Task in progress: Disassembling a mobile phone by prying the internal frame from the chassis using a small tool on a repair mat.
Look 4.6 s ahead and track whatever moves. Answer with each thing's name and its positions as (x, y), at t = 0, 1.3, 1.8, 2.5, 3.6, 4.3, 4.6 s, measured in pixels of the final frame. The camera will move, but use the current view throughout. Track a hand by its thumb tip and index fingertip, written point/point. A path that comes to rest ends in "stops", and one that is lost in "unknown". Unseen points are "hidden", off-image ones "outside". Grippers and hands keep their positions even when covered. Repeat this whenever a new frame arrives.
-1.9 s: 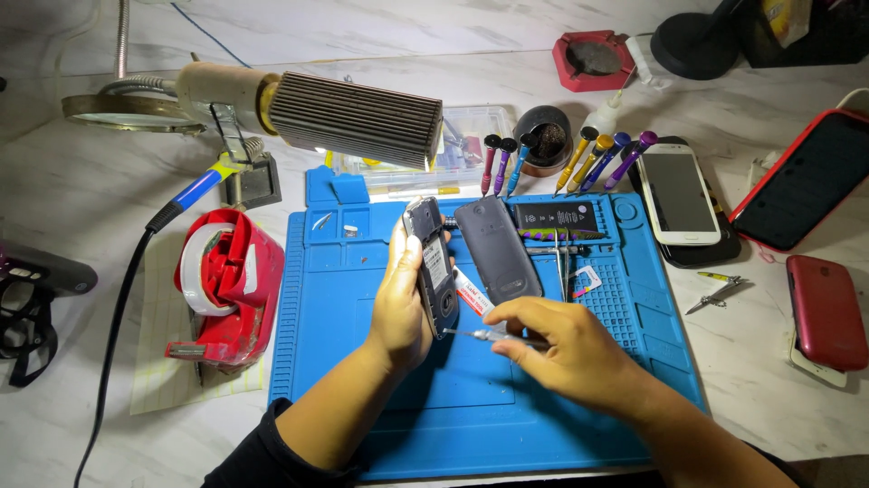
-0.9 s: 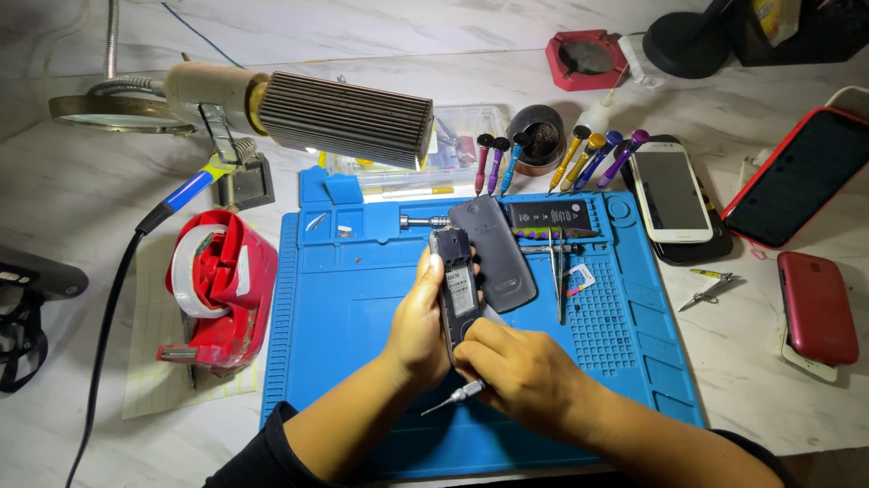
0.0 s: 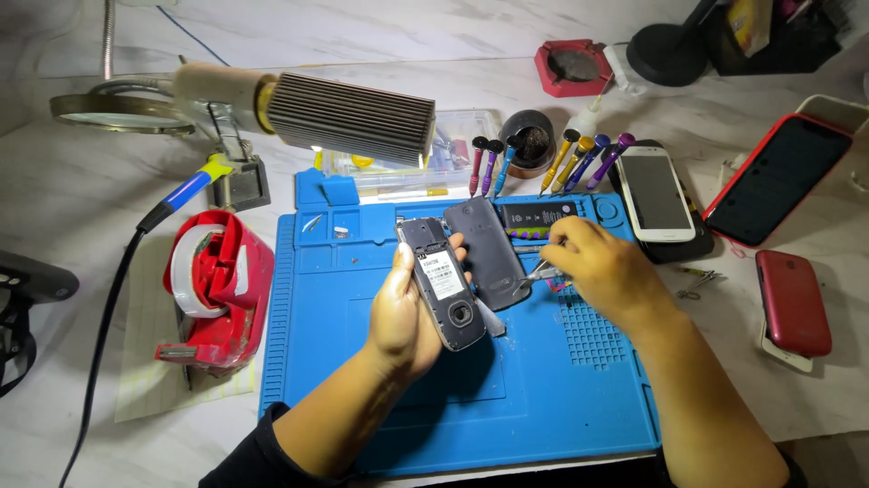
opened black phone: (441, 282) (434, 278) (410, 272) (412, 273) (486, 369) (474, 284) (474, 283)
silver precision screwdriver: (546, 272) (526, 312) (526, 330) (533, 313) (568, 404) (574, 296) (575, 285)
curved metal tweezers: (554, 271) (513, 323) (521, 339) (533, 329) (557, 395) (576, 315) (573, 305)
left hand: (411, 251)/(432, 232) (386, 250)/(442, 233) (362, 264)/(380, 224) (364, 264)/(377, 229) (518, 328)/(517, 353) (453, 256)/(469, 224) (457, 261)/(471, 223)
right hand: (564, 245)/(556, 258) (478, 345)/(489, 330) (476, 344)/(495, 336) (484, 331)/(501, 333) (508, 407)/(527, 394) (524, 315)/(544, 314) (524, 301)/(541, 305)

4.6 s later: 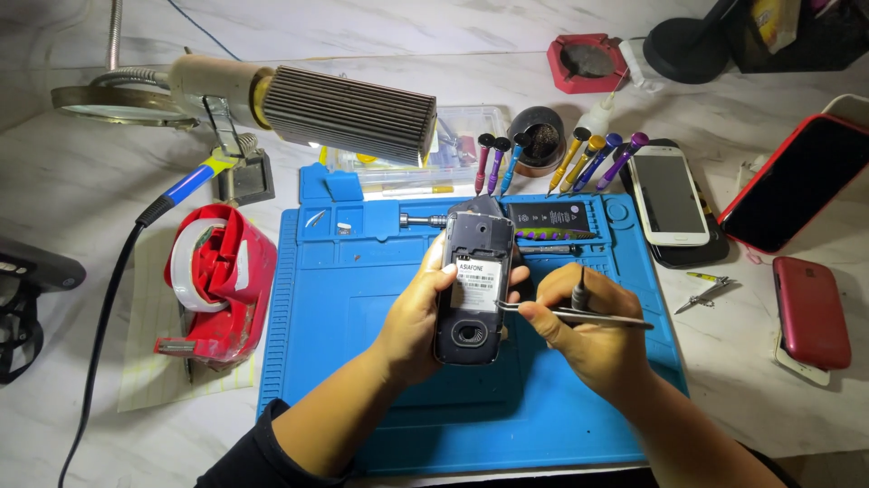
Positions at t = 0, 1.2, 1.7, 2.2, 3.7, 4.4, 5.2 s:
opened black phone: (475, 287) (438, 270) (429, 268) (403, 254) (403, 252) (404, 252) (414, 256)
silver precision screwdriver: (580, 294) (556, 336) (541, 325) (540, 279) (501, 309) (499, 314) (498, 319)
curved metal tweezers: (577, 316) (559, 346) (544, 338) (522, 321) (521, 378) stops
left hand: (459, 265)/(474, 226) (411, 245)/(432, 207) (403, 247)/(417, 210) (363, 237)/(369, 197) (369, 235)/(372, 195) (373, 237)/(383, 194) (378, 247)/(406, 201)
right hand: (526, 309)/(544, 314) (507, 350)/(526, 342) (496, 331)/(519, 336) (552, 284)/(517, 265) (505, 315)/(482, 303) (505, 318)/(481, 306) (497, 328)/(484, 308)

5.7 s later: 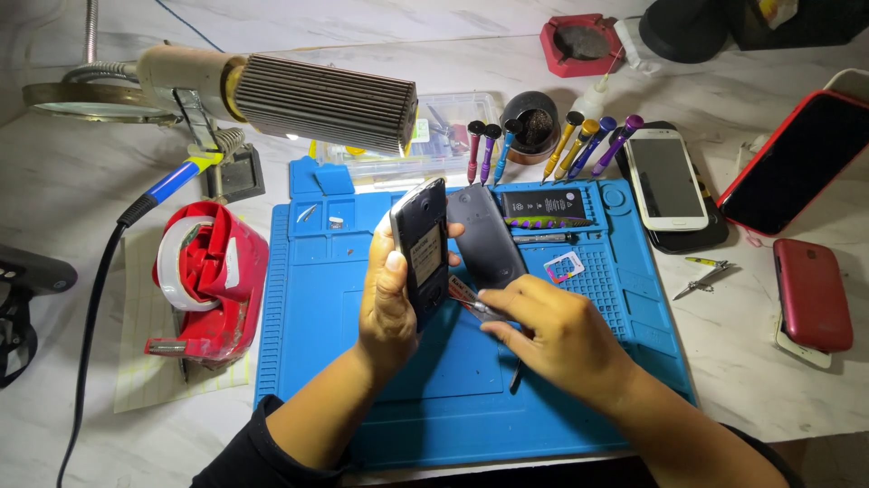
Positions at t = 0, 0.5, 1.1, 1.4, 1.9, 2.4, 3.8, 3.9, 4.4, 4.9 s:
opened black phone: (424, 253) (421, 253) (417, 251) (416, 252) (417, 251) (415, 250) (417, 253) (416, 253) (400, 245) (419, 255)
left hand: (397, 257)/(419, 208) (393, 265)/(418, 206) (391, 258)/(415, 203) (388, 255)/(412, 200) (391, 258)/(412, 202) (387, 257)/(409, 200) (388, 254)/(417, 203) (388, 255)/(416, 203) (362, 233)/(381, 188) (375, 226)/(411, 197)
right hand: (486, 327)/(479, 296) (506, 304)/(492, 281) (493, 324)/(507, 253) (489, 324)/(506, 254) (491, 319)/(496, 265) (494, 306)/(489, 262) (496, 305)/(484, 273) (495, 310)/(482, 281) (490, 324)/(485, 274) (479, 326)/(464, 303)

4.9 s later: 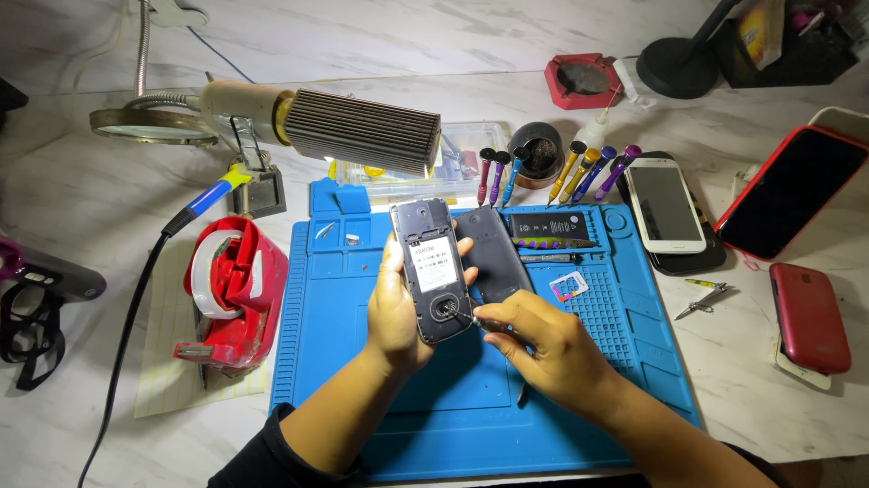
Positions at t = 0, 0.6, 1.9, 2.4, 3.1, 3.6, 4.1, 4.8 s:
opened black phone: (433, 270) (422, 262) (451, 262) (445, 267) (438, 255) (442, 270) (453, 281) (458, 271)
silver precision screwdriver: (505, 327) (501, 324) (546, 299) (522, 319) (513, 304) (490, 324) (486, 331) (509, 335)
left hand: (394, 242)/(426, 217) (382, 239)/(408, 207) (455, 298)/(427, 194) (429, 290)/(429, 203) (389, 237)/(436, 207) (406, 247)/(452, 229) (433, 260)/(455, 231) (442, 259)/(456, 219)
right hand: (490, 338)/(476, 315) (500, 332)/(486, 313) (540, 304)/(533, 290) (523, 323)/(512, 310) (514, 312)/(499, 293) (491, 334)/(483, 314) (489, 340)/(478, 321) (491, 348)/(502, 332)

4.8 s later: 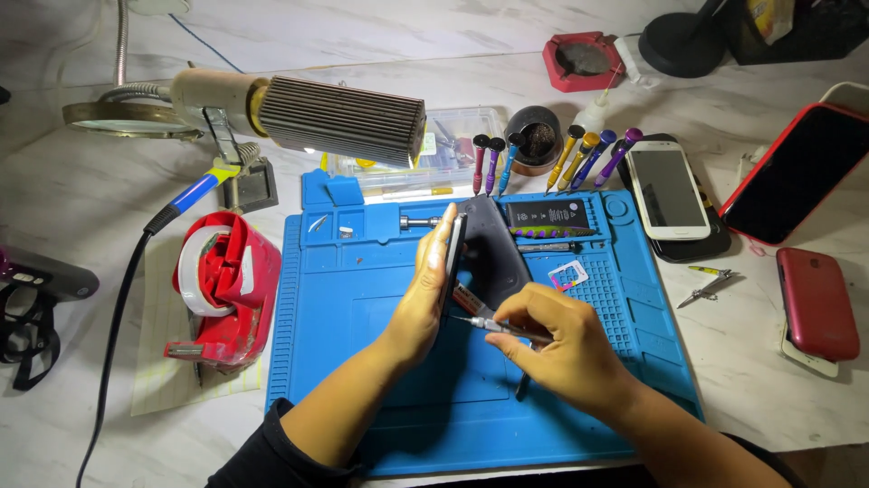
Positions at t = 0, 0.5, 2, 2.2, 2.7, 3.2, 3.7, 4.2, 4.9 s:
opened black phone: (452, 264) (445, 265) (440, 272) (444, 273) (442, 273) (442, 273) (444, 273) (442, 263) (460, 246)
left hand: (434, 252)/(449, 210) (438, 250)/(443, 202) (433, 245)/(436, 201) (441, 253)/(443, 204) (436, 249)/(439, 202) (436, 250)/(439, 202) (442, 251)/(444, 204) (445, 256)/(442, 202) (468, 272)/(463, 211)
right hand: (487, 343)/(497, 326) (495, 330)/(485, 302) (487, 339)/(476, 326) (497, 328)/(484, 307) (495, 329)/(489, 279) (486, 351)/(500, 274) (491, 332)/(486, 293) (491, 334)/(490, 312) (489, 317)/(485, 301)

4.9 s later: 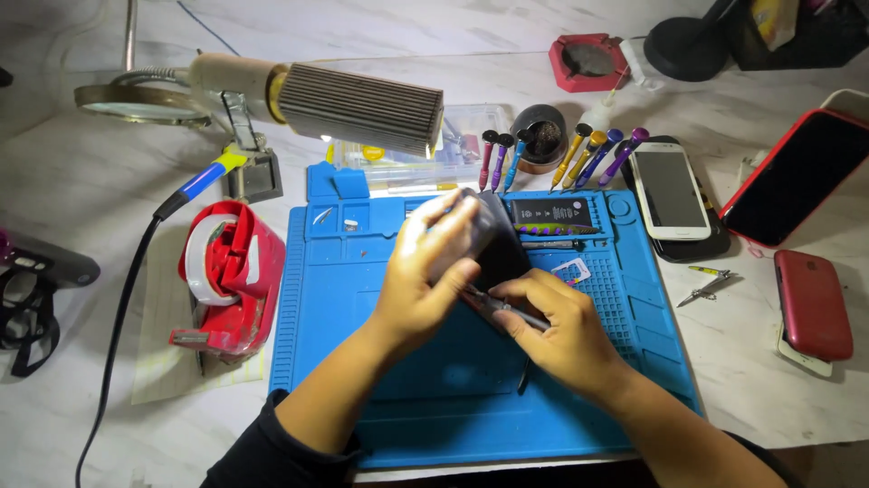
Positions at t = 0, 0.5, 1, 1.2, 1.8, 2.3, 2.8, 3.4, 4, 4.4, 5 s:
opened black phone: (468, 237) (451, 266) (449, 266) (450, 267) (451, 269) (455, 270) (450, 269) stops
left hand: (475, 263)/(472, 203) (451, 238)/(464, 204) (456, 245)/(459, 204) (462, 246)/(459, 200) (468, 253)/(451, 205) (474, 253)/(455, 205) (466, 247)/(448, 202) (465, 246)/(449, 204) (462, 245)/(445, 204) (464, 248)/(449, 206) (463, 240)/(457, 201)
right hand: (494, 309)/(490, 292) (489, 328)/(489, 302) (498, 322)/(489, 306) (491, 328)/(492, 310) (491, 334)/(510, 294) (514, 312)/(511, 276) (505, 306)/(506, 270) (508, 306)/(504, 265) (498, 324)/(514, 248) (498, 325)/(505, 252) (496, 316)/(487, 305)

